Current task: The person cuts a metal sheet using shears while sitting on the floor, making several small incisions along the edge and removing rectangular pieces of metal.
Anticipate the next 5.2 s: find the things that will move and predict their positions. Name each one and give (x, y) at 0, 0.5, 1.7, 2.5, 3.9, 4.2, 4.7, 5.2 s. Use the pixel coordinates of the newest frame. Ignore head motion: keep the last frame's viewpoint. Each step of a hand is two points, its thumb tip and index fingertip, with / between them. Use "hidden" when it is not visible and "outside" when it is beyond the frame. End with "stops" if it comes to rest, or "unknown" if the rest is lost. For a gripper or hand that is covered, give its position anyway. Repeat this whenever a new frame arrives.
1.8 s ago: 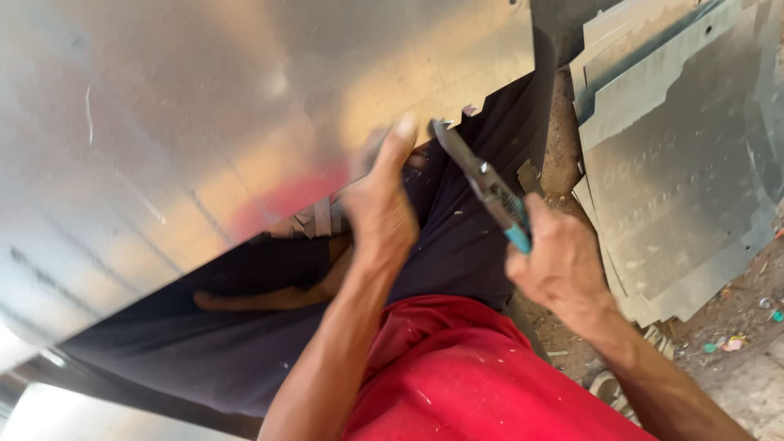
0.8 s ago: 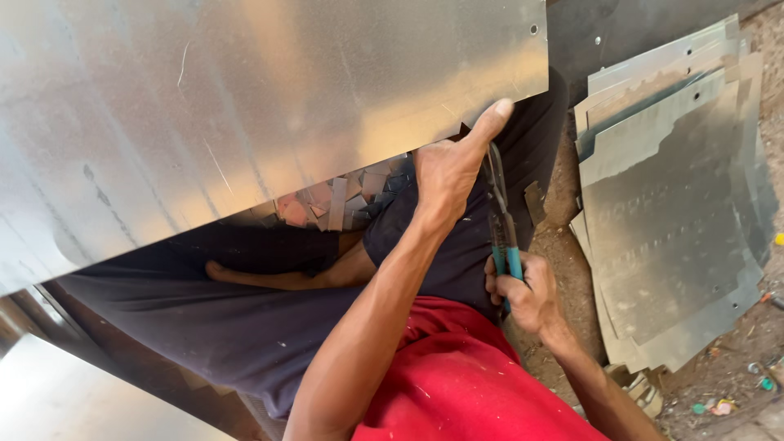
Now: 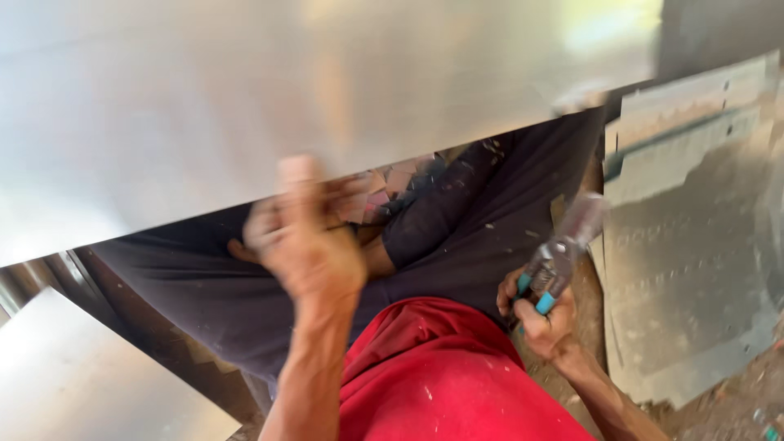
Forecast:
large metal sheet: (294, 86) (293, 117) (306, 101) (291, 113) (230, 193) (229, 217) (253, 199) (184, 220)
teal-handled metal shears: (557, 257) (456, 212) (534, 198) (564, 235) (398, 219) (413, 271) (457, 242) (462, 310)
left hand: (301, 170)/(317, 187) (368, 165)/(375, 161) (457, 137)/(449, 130) (336, 232)/(329, 201) (314, 228)/(322, 211) (381, 207)/(382, 192) (392, 216)/(388, 201) (369, 276)/(341, 261)
right hand: (518, 300)/(506, 287) (511, 270)/(488, 254) (562, 256)/(565, 251) (635, 228)/(615, 198) (506, 213)/(501, 208) (456, 324)/(444, 308) (502, 269)/(502, 254) (521, 334)/(525, 302)

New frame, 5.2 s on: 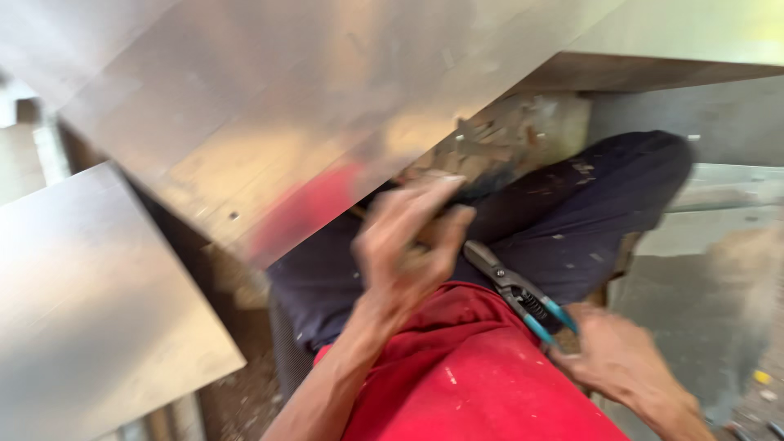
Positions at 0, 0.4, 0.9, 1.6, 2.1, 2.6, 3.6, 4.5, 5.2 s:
large metal sheet: (306, 86) (311, 52) (447, 20) outside (424, 4) (441, 11) (616, 44) (457, 49) (419, 68)
teal-handled metal shears: (517, 292) (556, 253) (556, 253) (556, 253) (556, 253) (556, 253) (704, 252) (569, 261) (416, 225)
small rectangular metal template: (626, 250) (675, 237) (629, 173) (625, 147) (623, 128) (577, 232) stops
left hand: (458, 216)/(436, 190) (277, 177)/(271, 181) (519, 148)/(511, 168) (519, 138)/(510, 143) (524, 158)/(522, 174) (457, 137)/(462, 154) (687, 182)/(677, 176) (427, 115)/(419, 124) (384, 186)/(384, 182)
right hand: (550, 342)/(561, 315) (663, 236)/(688, 218) (636, 175)/(660, 159) (636, 208)/(633, 183) (653, 125)/(655, 116) (556, 358)/(584, 307) (609, 318)/(590, 291) (570, 320)/(557, 305) (494, 278)/(464, 252)

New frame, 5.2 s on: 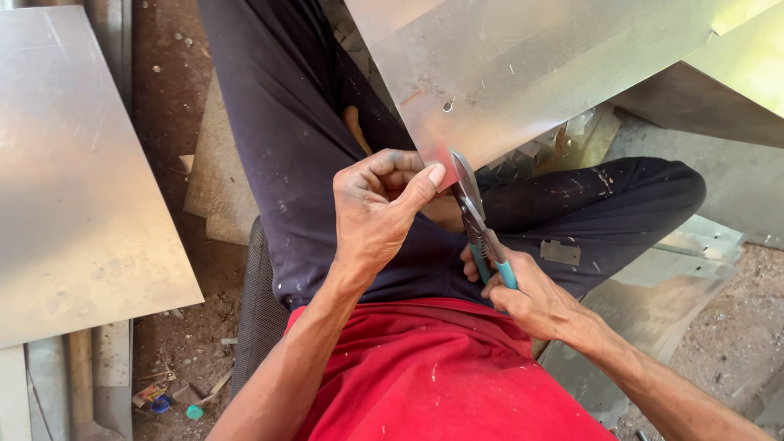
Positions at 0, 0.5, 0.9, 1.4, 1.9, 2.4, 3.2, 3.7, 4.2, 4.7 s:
large metal sheet: (527, 55) (530, 60) (532, 46) (552, 50) (579, 20) (497, 22) (524, 6) (682, 91) (675, 92) (562, 35)
teal-handled metal shears: (479, 227) (489, 227) (510, 218) (523, 230) (564, 231) (493, 184) (550, 217) (592, 275) (588, 263) (556, 251)
rectangular metal offcut: hidden (445, 182) (472, 182) hidden hidden hidden hidden hidden hidden hidden
left hand: (438, 170)/(436, 165) (448, 188)/(443, 196) (482, 202)/(470, 209) (430, 152)/(425, 129) (525, 201)/(526, 186) (380, 149)/(372, 106) (483, 115)/(481, 125) (663, 223)/(654, 223) (649, 221)/(644, 216) (539, 181)/(529, 176)
right hand: (499, 293)/(471, 258) (502, 282)/(493, 271) (523, 271)/(517, 263) (538, 286)/(534, 276) (580, 263)/(568, 256) (527, 235)/(497, 211) (567, 287)/(534, 262) (556, 323)/(551, 280) (557, 298)/(551, 282) (562, 304)/(553, 292)

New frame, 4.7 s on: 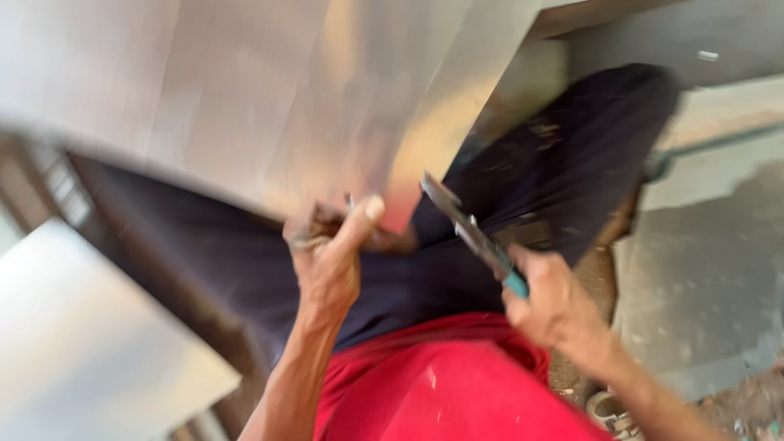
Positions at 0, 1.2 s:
large metal sheet: (282, 92) (247, 83)
teal-handled metal shears: (475, 236) (458, 280)
left hand: (378, 211)/(370, 208) (370, 188)/(370, 173)
right hand: (506, 285)/(499, 273) (497, 326)/(517, 312)

